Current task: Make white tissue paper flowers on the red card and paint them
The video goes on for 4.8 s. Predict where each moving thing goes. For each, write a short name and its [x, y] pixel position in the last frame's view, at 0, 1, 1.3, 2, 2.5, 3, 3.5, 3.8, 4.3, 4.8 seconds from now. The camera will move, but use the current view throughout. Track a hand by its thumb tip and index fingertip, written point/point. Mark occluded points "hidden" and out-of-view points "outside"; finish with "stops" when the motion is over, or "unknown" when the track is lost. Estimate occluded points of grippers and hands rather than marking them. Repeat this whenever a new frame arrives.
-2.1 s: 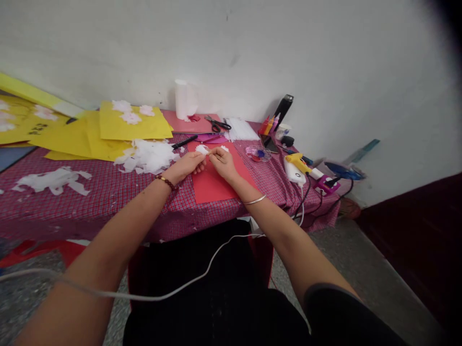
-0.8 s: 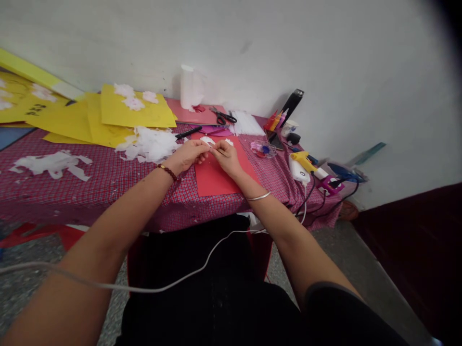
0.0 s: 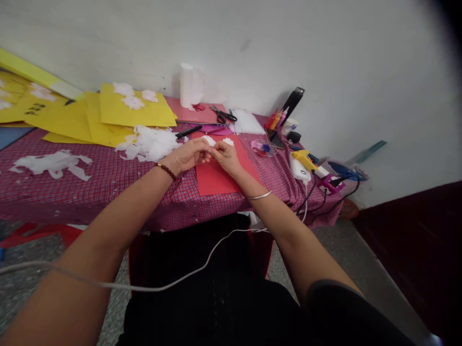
thin metal tweezers: [215, 149] [216, 148] [217, 147] [217, 148] [217, 142] [229, 144] [229, 147] [228, 145] [234, 144] [222, 156]
left hand: [211, 150]/[208, 149] [213, 146]/[211, 147] [215, 151]/[213, 152] [215, 152]/[213, 152] [217, 144]/[215, 148] [234, 148]/[229, 154] [232, 157]/[225, 161] [226, 155]/[226, 160] [219, 146]/[221, 152] [221, 159]/[212, 165]
right hand: [207, 148]/[213, 154] [210, 146]/[213, 152] [215, 150]/[212, 150] [214, 149]/[211, 150] [215, 146]/[210, 146] [226, 145]/[222, 144] [227, 150]/[224, 147] [228, 148]/[225, 147] [232, 144]/[228, 144] [219, 155]/[214, 157]

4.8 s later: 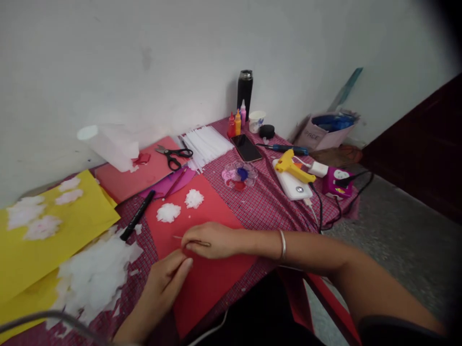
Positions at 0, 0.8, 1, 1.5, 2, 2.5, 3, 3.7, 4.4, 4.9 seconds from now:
thin metal tweezers: [192, 240] [200, 217] [197, 209] [199, 210] [198, 211] [202, 218] [200, 211] [200, 217] stops
left hand: [190, 259]/[184, 278] [165, 244]/[171, 245] [172, 233]/[175, 240] [168, 226]/[171, 236] [154, 237]/[161, 239] [160, 241]/[166, 247] [144, 238]/[161, 244] [162, 240]/[165, 253] [162, 236]/[161, 251] [166, 238]/[164, 253]
right hand: [188, 245]/[184, 251] [196, 218]/[192, 224] [195, 214]/[192, 218] [195, 212]/[192, 216] [194, 214]/[190, 218] [198, 220]/[194, 224] [196, 216]/[193, 219] [196, 220]/[194, 223] stops

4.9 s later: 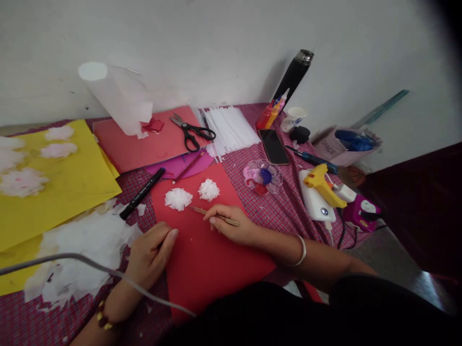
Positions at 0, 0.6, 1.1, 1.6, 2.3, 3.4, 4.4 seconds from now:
thin metal tweezers: [215, 216] [215, 216] [214, 217] [213, 216] [209, 217] [208, 218] [207, 224]
left hand: [176, 233]/[170, 250] [177, 231]/[171, 249] [181, 233]/[173, 251] [182, 234]/[176, 251] [195, 242]/[190, 253] [187, 238]/[179, 251] [193, 234]/[187, 239]
right hand: [212, 222]/[206, 223] [210, 221]/[204, 222] [211, 222]/[205, 222] [210, 224]/[205, 224] [207, 226]/[205, 224] [201, 223]/[202, 227] [212, 222]/[209, 222]

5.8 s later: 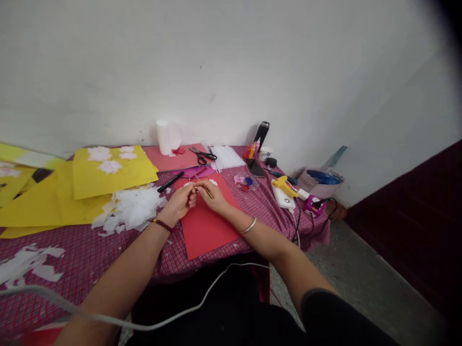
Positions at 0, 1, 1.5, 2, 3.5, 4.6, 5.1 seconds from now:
thin metal tweezers: [204, 188] [215, 184] [220, 183] [225, 182] [205, 185] [206, 191] [230, 171]
left hand: [197, 182]/[194, 193] [204, 202]/[201, 205] [181, 180]/[183, 186] [192, 186]/[192, 182] [192, 186]/[190, 178] [190, 184]/[191, 190] [174, 184]/[170, 179]
right hand: [198, 189]/[194, 189] [216, 171]/[216, 184] [226, 166]/[224, 178] [226, 166]/[228, 178] [208, 182]/[205, 185] [207, 180]/[209, 189] [234, 168]/[233, 171]

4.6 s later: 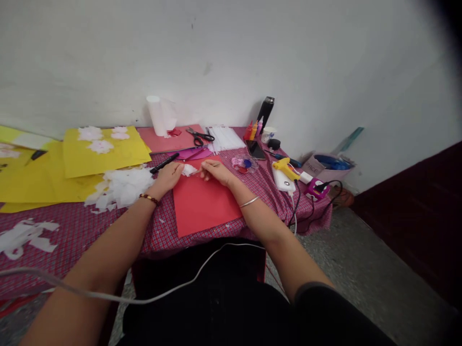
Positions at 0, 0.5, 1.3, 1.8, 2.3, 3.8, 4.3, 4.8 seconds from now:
thin metal tweezers: [199, 171] [226, 152] [220, 156] [219, 156] [219, 156] [216, 154] stops
black marker pen: [165, 162] [170, 159] [158, 153] [159, 133] [168, 161] [177, 163] stops
left hand: [183, 164]/[185, 171] [166, 164]/[163, 159] [154, 162]/[151, 160] [173, 156]/[174, 160] [173, 166]/[170, 161] [134, 147]/[137, 143] [160, 161]/[161, 167] [161, 162]/[161, 154]
right hand: [199, 160]/[202, 169] [231, 148]/[229, 152] [223, 148]/[222, 154] [222, 149]/[221, 154] [221, 149]/[220, 155] [217, 150]/[218, 153] stops

